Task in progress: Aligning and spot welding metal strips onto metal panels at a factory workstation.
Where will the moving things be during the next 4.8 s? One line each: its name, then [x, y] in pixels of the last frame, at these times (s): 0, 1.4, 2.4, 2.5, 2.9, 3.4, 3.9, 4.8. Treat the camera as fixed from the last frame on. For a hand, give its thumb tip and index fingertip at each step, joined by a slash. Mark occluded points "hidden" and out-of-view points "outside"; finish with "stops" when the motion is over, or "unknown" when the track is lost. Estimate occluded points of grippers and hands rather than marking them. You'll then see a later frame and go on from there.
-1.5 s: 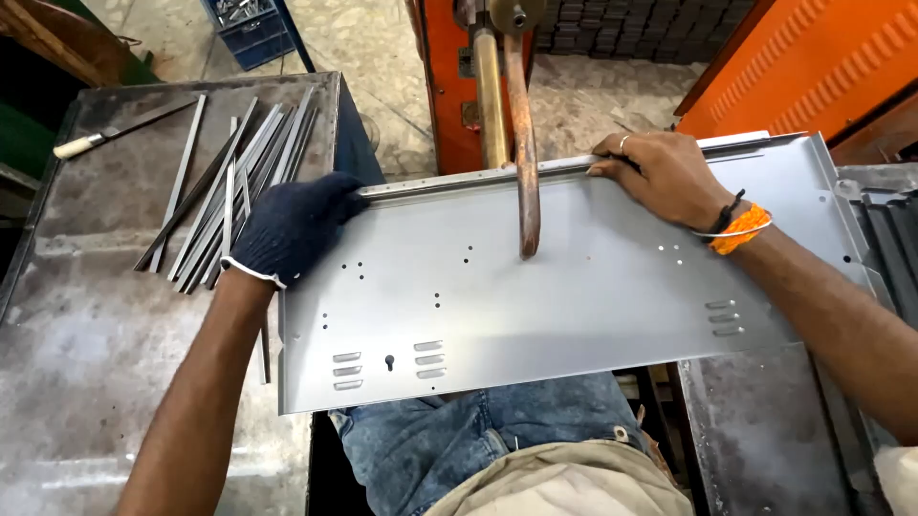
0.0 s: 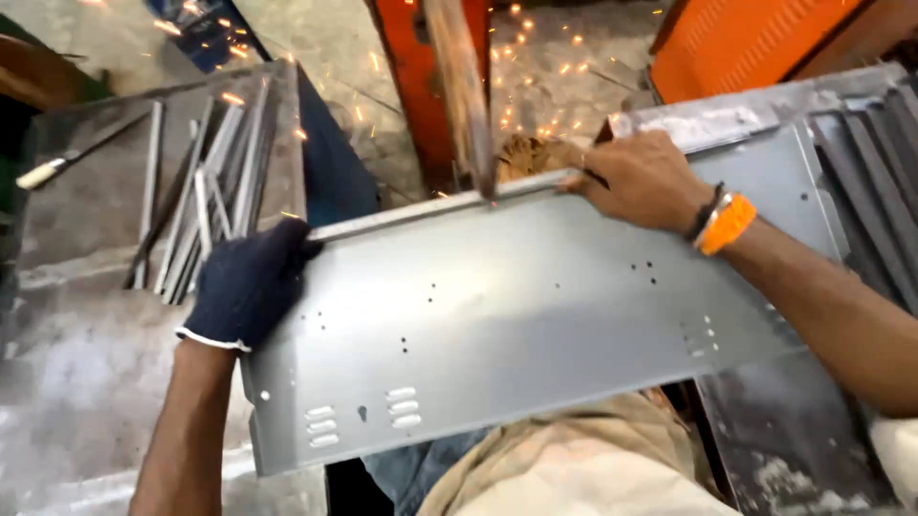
grey vented metal panel: [538, 308] [670, 284] [441, 320] [421, 329] [413, 344] [349, 351] [307, 364] [361, 396]
long steel guide bar: [531, 185] [673, 156] [424, 197] [443, 195] [457, 208] [385, 210] [343, 222] [382, 260]
thin metal strip: [531, 193] [673, 165] [423, 206] [443, 203] [457, 217] [392, 217] [343, 231] [382, 267]
left hand: [304, 257]/[301, 239] [429, 176]/[430, 125] [392, 225]/[380, 198] [434, 216]/[424, 196] [439, 225]/[427, 219] [405, 222]/[369, 226] [346, 237]/[322, 229] [397, 272]/[354, 284]
right hand: [563, 186]/[564, 163] [707, 159]/[744, 141] [556, 170]/[566, 164] [538, 178]/[553, 171] [538, 197]/[554, 188] [540, 186]/[533, 166] [514, 180]/[510, 173] [561, 209]/[524, 179]

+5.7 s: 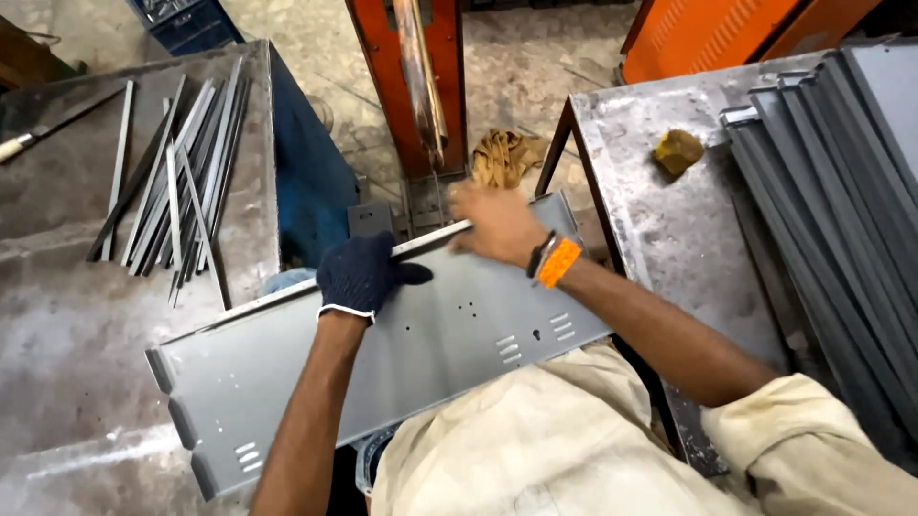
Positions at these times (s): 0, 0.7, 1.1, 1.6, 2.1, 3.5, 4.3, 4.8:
grey vented metal panel: [387, 344] [245, 404] outside [121, 426] stops
grey vented metal panel: [889, 93] [889, 93] [889, 93] [889, 93] [889, 93] outside [744, 98] [542, 81]
long steel guide bar: [409, 247] [428, 260] [333, 285] [448, 274] hidden [877, 194] [849, 131] [741, 93]
thin metal strip: [912, 114] [912, 114] [912, 114] [912, 114] [912, 114] outside [904, 210] [814, 187]
left hand: [428, 279]/[391, 262] [196, 347]/[198, 353] [28, 512]/[3, 510] [398, 249]/[418, 265] [614, 240]/[621, 248] [798, 268]/[806, 249] [549, 228]/[555, 182] [459, 241]/[448, 206]
right hand: [453, 253]/[461, 214] [504, 268]/[521, 268] [402, 291]/[421, 286] [460, 304]/[477, 289] [735, 261]/[741, 279] [849, 231]/[876, 233] [814, 132]/[804, 137] [736, 107]/[728, 112]

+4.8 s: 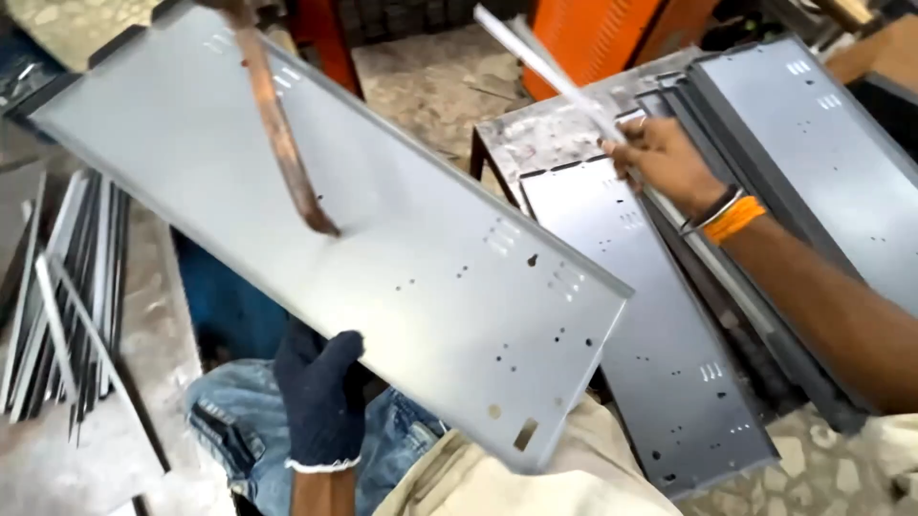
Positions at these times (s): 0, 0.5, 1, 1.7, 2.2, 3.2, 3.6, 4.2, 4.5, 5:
grey vented metal panel: [330, 229] [362, 267] [286, 289] [274, 313] [285, 299] [317, 301] [284, 309] [304, 301] [281, 306] [294, 291]
long steel guide bar: [610, 132] [626, 109] [544, 128] [361, 177] [339, 175] [328, 163] [324, 157] [329, 161] [299, 177] [301, 173]
thin metal strip: [674, 229] [691, 226] [517, 134] [282, 246] [254, 276] [259, 276] [268, 267] [260, 196] [217, 213] [224, 214]
left hand: [356, 339]/[344, 300] [295, 309]/[261, 248] [158, 305]/[136, 270] [140, 308]/[145, 231] [143, 304]/[170, 248] [141, 275]/[151, 249] [124, 282]/[140, 260] [140, 276]/[150, 261] [48, 270]/[69, 256] [78, 293]/[81, 275]
right hand: [608, 146]/[605, 149] [621, 123]/[614, 119] [566, 146]/[567, 104] [369, 190]/[355, 170] [353, 177]/[356, 165] [345, 154]/[371, 150] [399, 222]/[394, 186] [358, 155]/[378, 138] [370, 153]/[384, 137] [370, 147]/[372, 128]

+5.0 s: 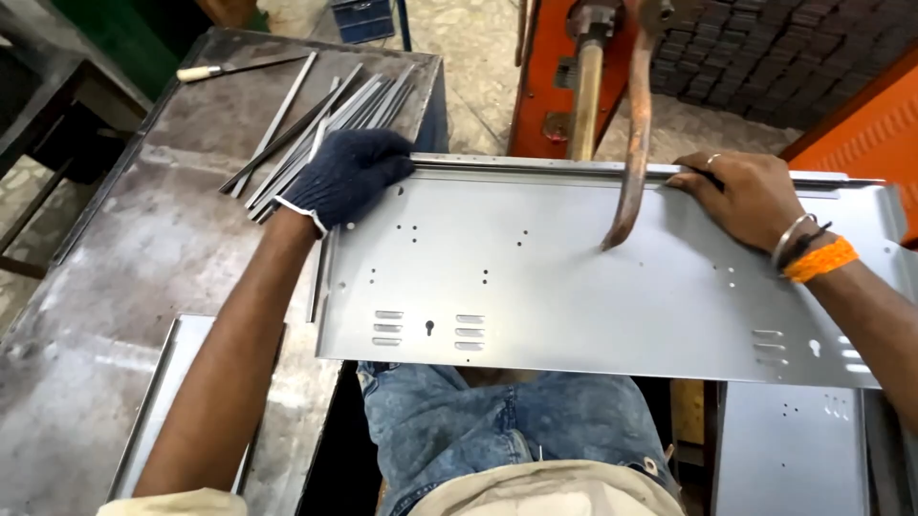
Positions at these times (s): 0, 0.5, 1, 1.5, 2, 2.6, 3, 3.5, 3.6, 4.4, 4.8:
grey vented metal panel: [610, 272] [619, 276] [606, 283] [591, 315] [603, 356] [684, 373] [695, 385] [769, 397] [779, 405] [560, 343] [488, 346]
long steel guide bar: [617, 169] [620, 170] [630, 181] [631, 204] [639, 243] [719, 266] [723, 272] [793, 278] [801, 285] [593, 235] [568, 240]
thin metal strip: [617, 182] [620, 184] [628, 194] [628, 215] [636, 252] [716, 275] [720, 282] [790, 287] [799, 294] [590, 244] [571, 251]
left hand: [407, 165]/[412, 153] [411, 167]/[419, 151] [413, 170]/[428, 155] [410, 192]/[427, 172] [414, 227]/[425, 215] [501, 242]/[503, 234] [515, 251]/[519, 242] [577, 220]/[591, 178] [579, 229]/[595, 184] [407, 219]/[391, 211] [573, 257]/[573, 231]
right hand: [679, 178]/[683, 162] [680, 178]/[684, 166] [671, 190]/[690, 190] [672, 216]/[697, 220] [681, 258]/[713, 264] [747, 280]/[777, 274] [756, 292]/[787, 276] [832, 297]/[887, 296] [840, 304]/[893, 296] [695, 258]/[718, 257] [627, 258]/[646, 258]

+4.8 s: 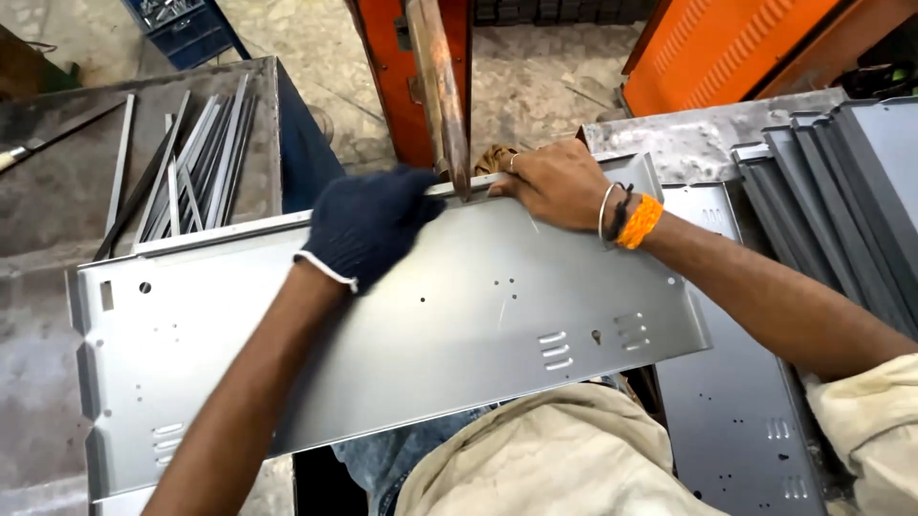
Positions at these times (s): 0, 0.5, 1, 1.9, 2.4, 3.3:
grey vented metal panel: [394, 322] [389, 327] [395, 323] [280, 374] [335, 381] [411, 368]
long steel guide bar: [430, 191] [432, 195] [434, 198] [327, 239] [365, 256] [420, 276]
thin metal strip: [438, 201] [436, 204] [438, 208] [334, 247] [367, 265] hidden
left hand: [437, 206]/[429, 180] [429, 214]/[415, 210] [430, 211]/[411, 210] [325, 256]/[303, 258] [367, 268]/[351, 263] [431, 307]/[415, 277]
right hand: [493, 187]/[514, 180] [491, 193]/[502, 189] [488, 194]/[503, 186] [520, 193]/[493, 169] [526, 211]/[502, 185] [443, 281]/[448, 248]

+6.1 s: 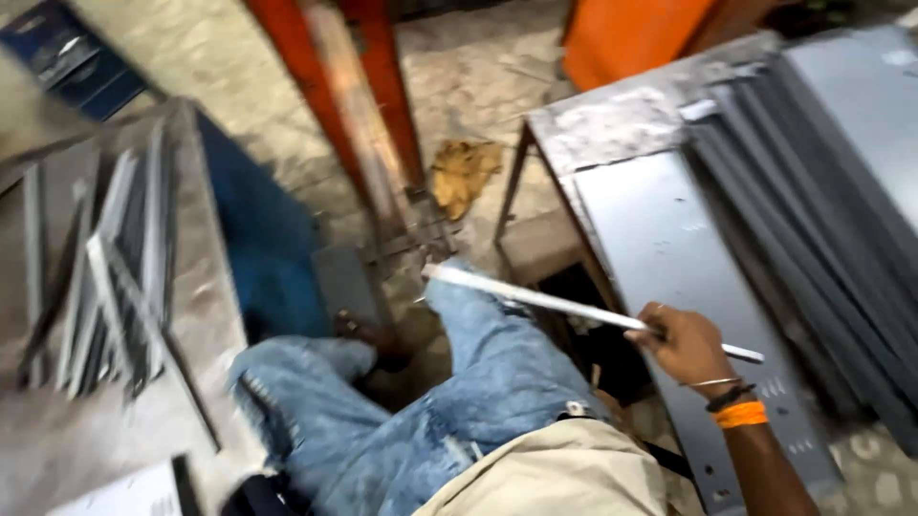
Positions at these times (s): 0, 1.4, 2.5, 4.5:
grey vented metal panel: [688, 294] [665, 322] [426, 246] [418, 261]
long steel guide bar: [595, 314] [697, 186] [548, 159] [396, 142]
left hand: [260, 447]/[267, 434] [567, 274]/[577, 265] [274, 262]/[234, 205] unknown
right hand: [622, 339]/[635, 330] [725, 255]/[703, 248] [605, 156]/[616, 143] [453, 117]/[459, 108]

